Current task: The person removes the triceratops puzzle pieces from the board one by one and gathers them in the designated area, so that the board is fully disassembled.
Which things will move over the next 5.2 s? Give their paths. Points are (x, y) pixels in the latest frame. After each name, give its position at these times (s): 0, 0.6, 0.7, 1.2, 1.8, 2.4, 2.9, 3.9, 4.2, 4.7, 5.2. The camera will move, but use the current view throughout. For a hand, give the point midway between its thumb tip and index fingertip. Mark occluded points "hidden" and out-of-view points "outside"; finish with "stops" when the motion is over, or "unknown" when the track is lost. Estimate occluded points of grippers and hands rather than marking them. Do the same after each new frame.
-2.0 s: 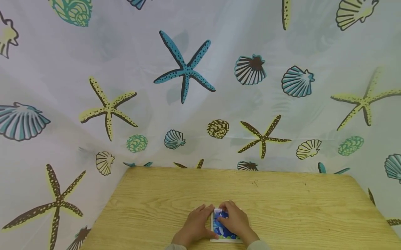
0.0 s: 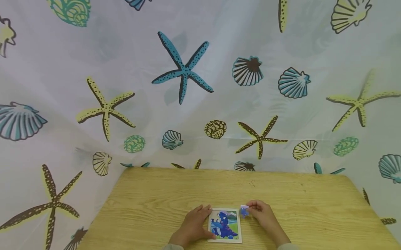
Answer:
blue and pale lavender corner puzzle piece: (244, 210) (258, 212) (258, 212) (256, 214) stops
right hand: (231, 199) (243, 199) (243, 200) (242, 201) (243, 201) (243, 200) (240, 198) (215, 201) (211, 202) (209, 206) (207, 208)

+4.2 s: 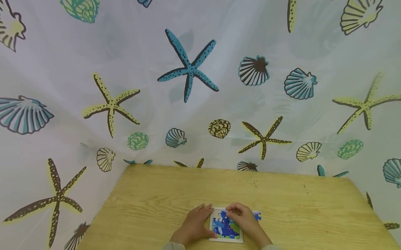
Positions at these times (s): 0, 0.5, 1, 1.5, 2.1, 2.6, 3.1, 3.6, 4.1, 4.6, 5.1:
blue dinosaur-frill edge puzzle piece: (224, 215) (224, 215) (224, 215) (225, 215) (225, 214) (225, 214) (226, 214) (231, 212) (243, 211) (259, 212) (270, 214)
right hand: (213, 202) (211, 205) (209, 207) (209, 207) (211, 204) (212, 203) (214, 201) (218, 199) (230, 198) (244, 198) (254, 201)

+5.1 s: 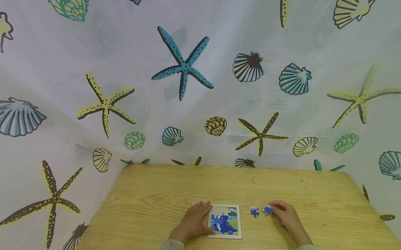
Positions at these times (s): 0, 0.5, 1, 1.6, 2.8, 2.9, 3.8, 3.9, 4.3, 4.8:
right hand: (252, 197) (252, 198) (252, 198) (253, 196) (222, 197) (221, 198) (219, 202) stops

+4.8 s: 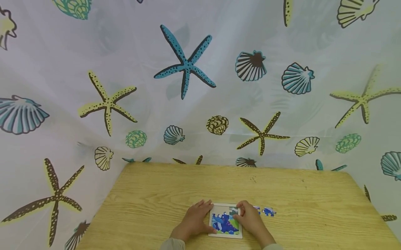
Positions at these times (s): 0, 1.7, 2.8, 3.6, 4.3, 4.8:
teal mountain scenery corner puzzle piece: (234, 211) (238, 209) (272, 206) (282, 211) stops
right hand: (221, 202) (226, 196) (257, 194) (266, 199) (267, 199) (263, 196)

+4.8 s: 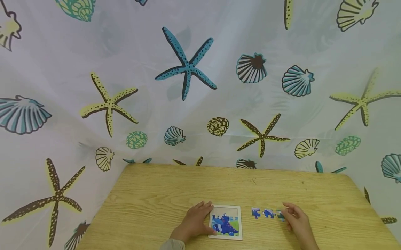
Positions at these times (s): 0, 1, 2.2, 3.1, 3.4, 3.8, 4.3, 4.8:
light blue dinosaur-snout edge puzzle piece: (216, 222) (216, 222) (216, 222) (217, 221) (216, 221) (218, 220) (223, 219) (236, 220)
right hand: (263, 197) (230, 197) (207, 209) (209, 209) (209, 208) (209, 207) (213, 204) (225, 205)

